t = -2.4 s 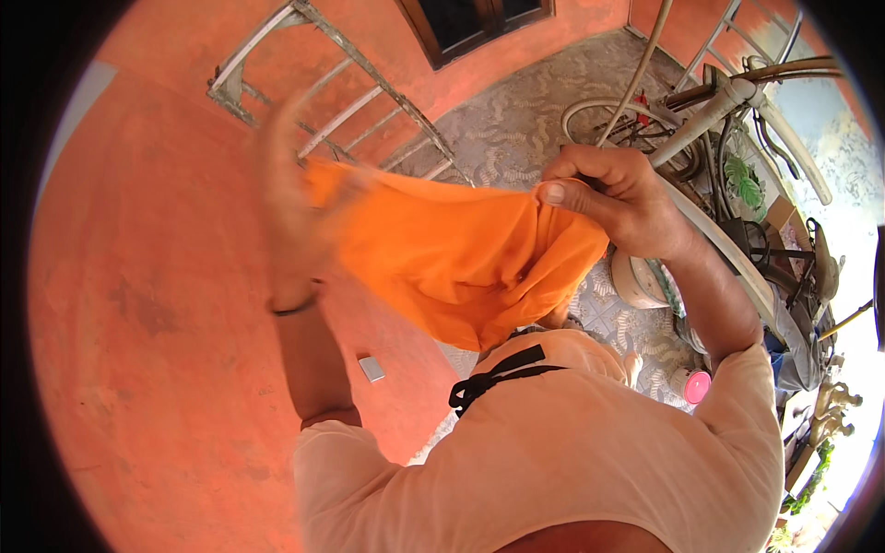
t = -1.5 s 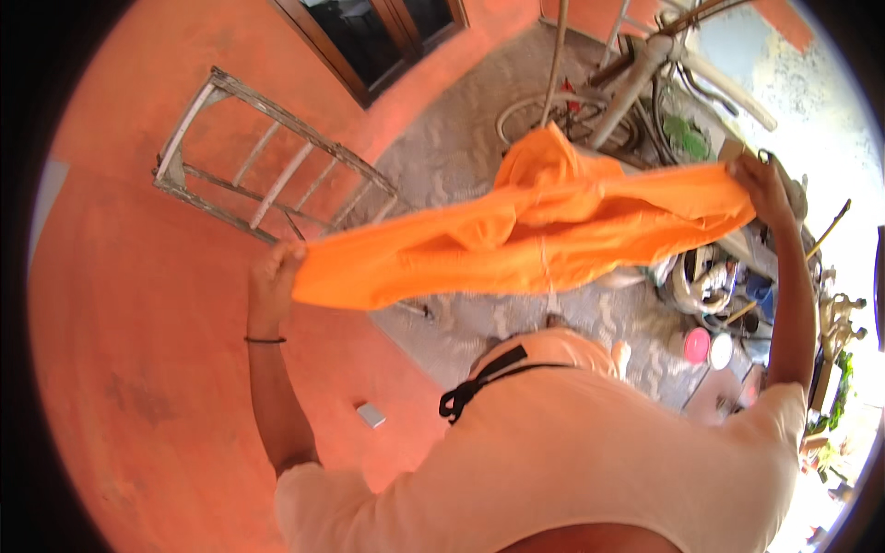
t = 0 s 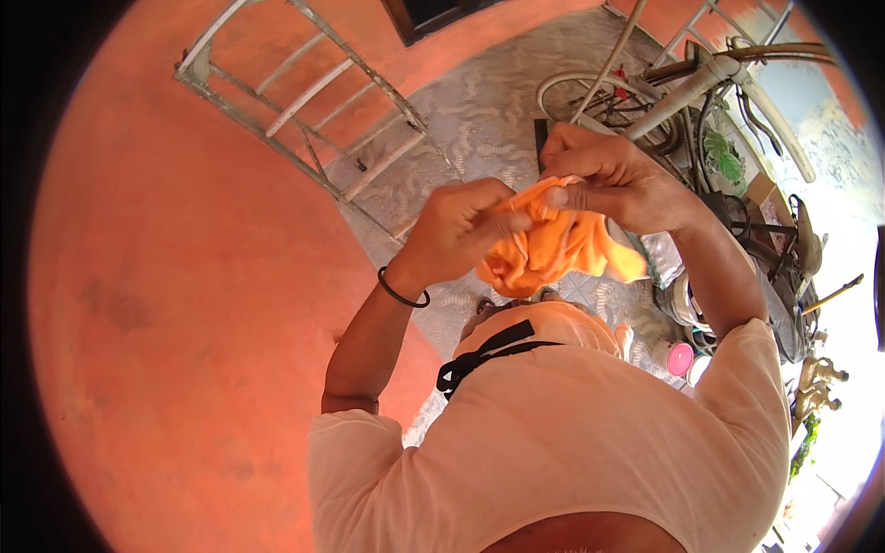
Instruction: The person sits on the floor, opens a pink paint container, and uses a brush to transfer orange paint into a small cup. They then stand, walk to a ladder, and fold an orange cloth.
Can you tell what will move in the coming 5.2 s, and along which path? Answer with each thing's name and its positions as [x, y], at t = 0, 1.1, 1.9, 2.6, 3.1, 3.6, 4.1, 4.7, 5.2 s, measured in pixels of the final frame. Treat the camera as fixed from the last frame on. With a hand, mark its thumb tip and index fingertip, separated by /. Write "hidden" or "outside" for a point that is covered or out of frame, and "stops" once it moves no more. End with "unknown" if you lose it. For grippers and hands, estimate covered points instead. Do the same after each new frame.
large orange cloth: [550, 246] [549, 194] [514, 219] [545, 160] [666, 167] [758, 229] [747, 309] [701, 283] [730, 337]
left hand: [522, 225]/[516, 203] [390, 52]/[415, 74] [400, 180]/[380, 184] [300, 153]/[301, 172] [440, 195]/[439, 135] [710, 205]/[715, 198] [762, 294]/[752, 281] [680, 190]/[650, 182] [695, 250]/[701, 243]
right hand: [550, 199]/[540, 191] [695, 192]/[697, 183] [597, 145]/[600, 148] [783, 112]/[777, 117] unknown

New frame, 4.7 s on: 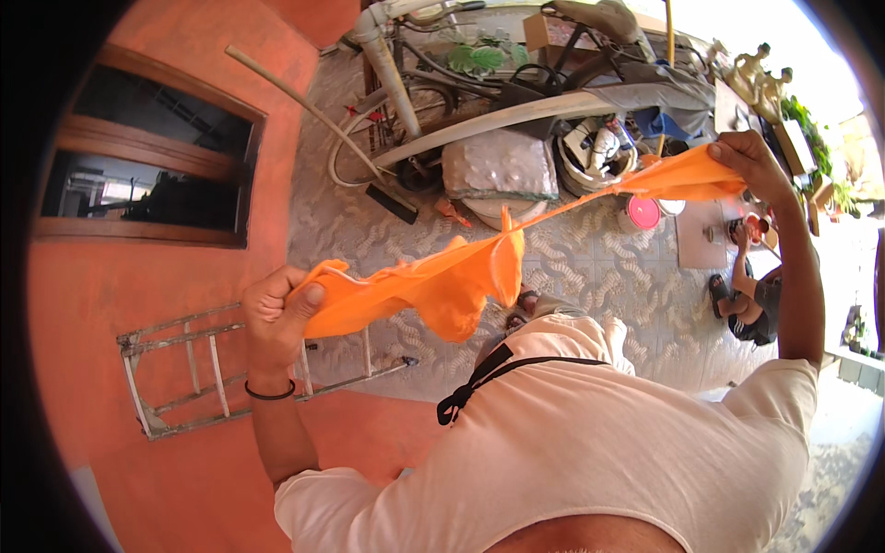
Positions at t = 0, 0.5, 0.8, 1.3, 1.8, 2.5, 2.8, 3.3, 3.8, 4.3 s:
large orange cloth: [436, 283] [469, 323] [542, 347] [544, 223] [673, 110] [672, 97] [693, 115] [633, 151] [607, 159] [625, 42]
left hand: [318, 290]/[321, 291] [382, 293]/[410, 251] [532, 322]/[529, 307] [421, 136]/[424, 148] outside/[619, 19] [713, 17]/[694, 30] [693, 79]/[670, 54] [588, 177]/[572, 171] [551, 140]/[525, 135] outside
right hand: [713, 144]/[727, 167] [851, 195]/[832, 155] [791, 227]/[795, 201] [831, 222]/[837, 210] [785, 129]/[769, 113] [667, 171]/[664, 149] [737, 142]/[734, 136] [769, 139]/[779, 149] [781, 150]/[787, 158] [764, 90]/[771, 105]

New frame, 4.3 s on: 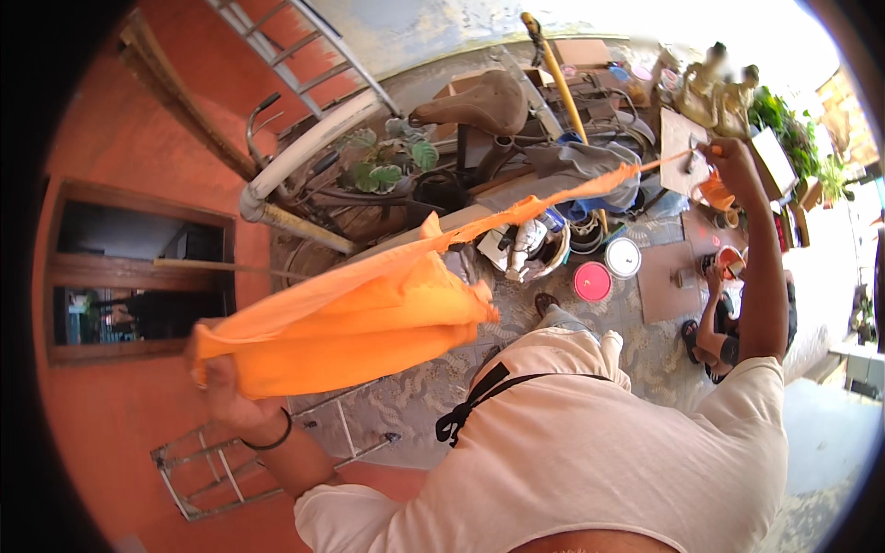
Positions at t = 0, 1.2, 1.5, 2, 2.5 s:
large orange cloth: [366, 318] [290, 382] [292, 379] [305, 390] [279, 421]
left hand: [206, 350]/[217, 329] [151, 431]/[152, 406] [151, 444]/[156, 435] [194, 395]/[173, 391] [211, 441]/[184, 379]
right hand: [699, 144]/[711, 160] [539, 91]/[536, 100] [679, 68]/[682, 70] outside [320, 276]/[322, 224]

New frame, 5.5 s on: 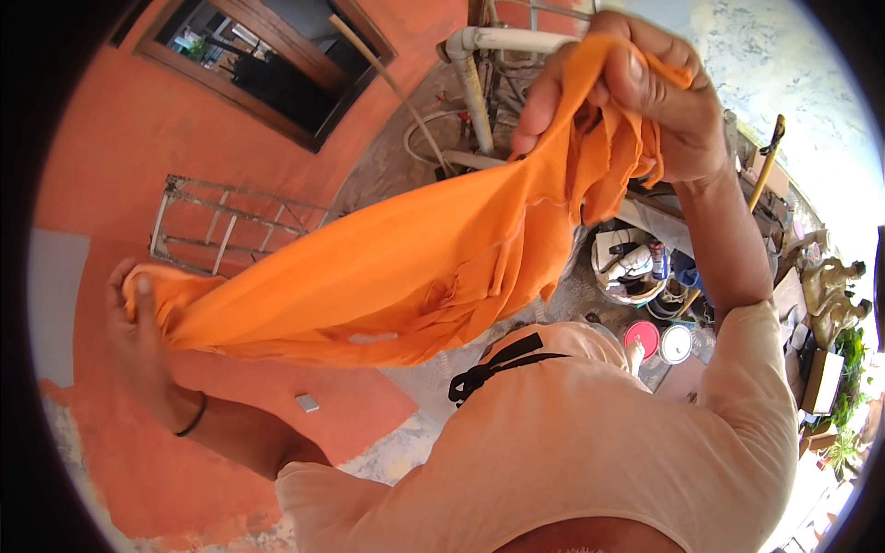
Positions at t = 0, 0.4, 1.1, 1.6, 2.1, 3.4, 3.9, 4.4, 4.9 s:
large orange cloth: [415, 270] [536, 224] [516, 240] [518, 214] [639, 230] [571, 150] [656, 148] [631, 251] [599, 369]
small orange cloth scrap: hidden hidden [848, 315] [776, 242] [765, 202] hidden hidden hidden hidden
left hand: [132, 275]/[137, 262] [466, 213]/[463, 191] [361, 121]/[385, 120] [424, 133]/[460, 116] [660, 217]/[655, 224] [328, 45]/[328, 47] [628, 297]/[623, 253] [509, 138]/[560, 161] [677, 307]/[665, 307]

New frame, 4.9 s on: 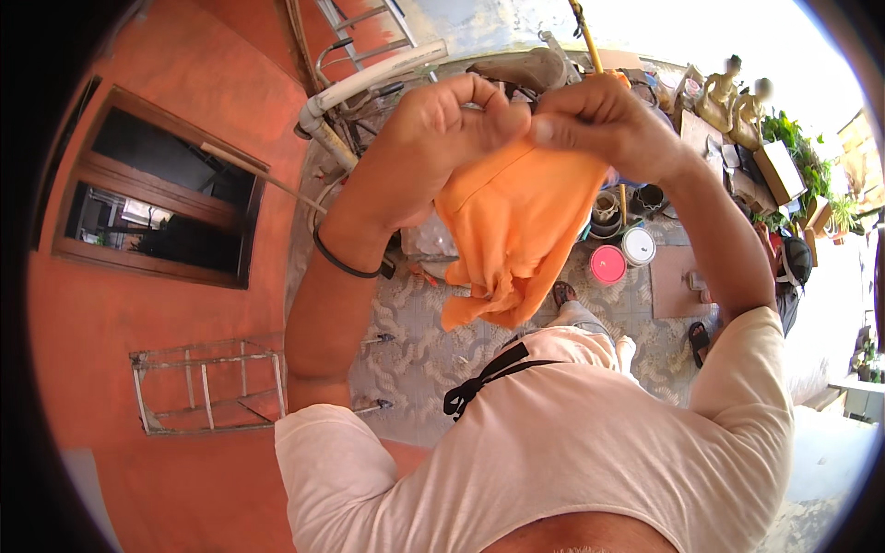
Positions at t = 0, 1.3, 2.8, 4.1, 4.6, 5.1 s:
large orange cloth: [519, 221] [519, 209] [566, 245] [559, 235] [552, 235] [554, 280]
left hand: [515, 118]/[520, 137] [505, 152]/[511, 163] [560, 205]/[559, 201] [543, 213]/[535, 213] [539, 210]/[526, 215] [547, 375]/[521, 362]
right hand: [539, 139]/[524, 145] [511, 124]/[520, 148] [584, 197]/[575, 197] [566, 212]/[575, 202] [579, 212]/[584, 209] [583, 376]/[608, 346]

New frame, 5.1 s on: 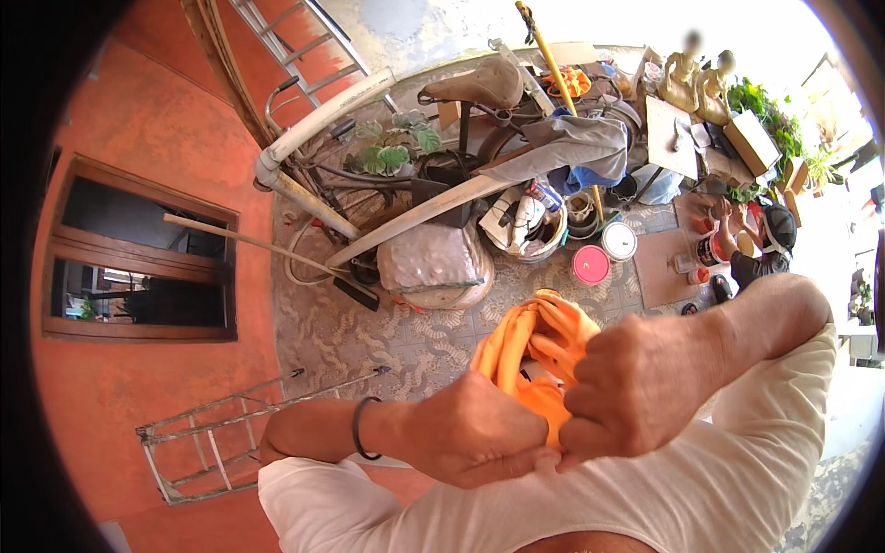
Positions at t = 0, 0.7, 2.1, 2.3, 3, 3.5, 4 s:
large orange cloth: [536, 353] [561, 319] [511, 280] [493, 288] [488, 353] [505, 301] [382, 344]
left hand: [539, 449]/[513, 437] [550, 381]/[537, 368] [332, 295]/[341, 295] [352, 189]/[388, 209] [475, 474]/[447, 445] [325, 387]/[319, 387] [149, 248]/[193, 233]
right hand: [574, 445]/[597, 411] [600, 373]/[610, 349] [686, 138]/[693, 127] [625, 154]/[600, 100] [603, 403]/[624, 354] [693, 68]/[696, 81] [605, 149]/[588, 131]

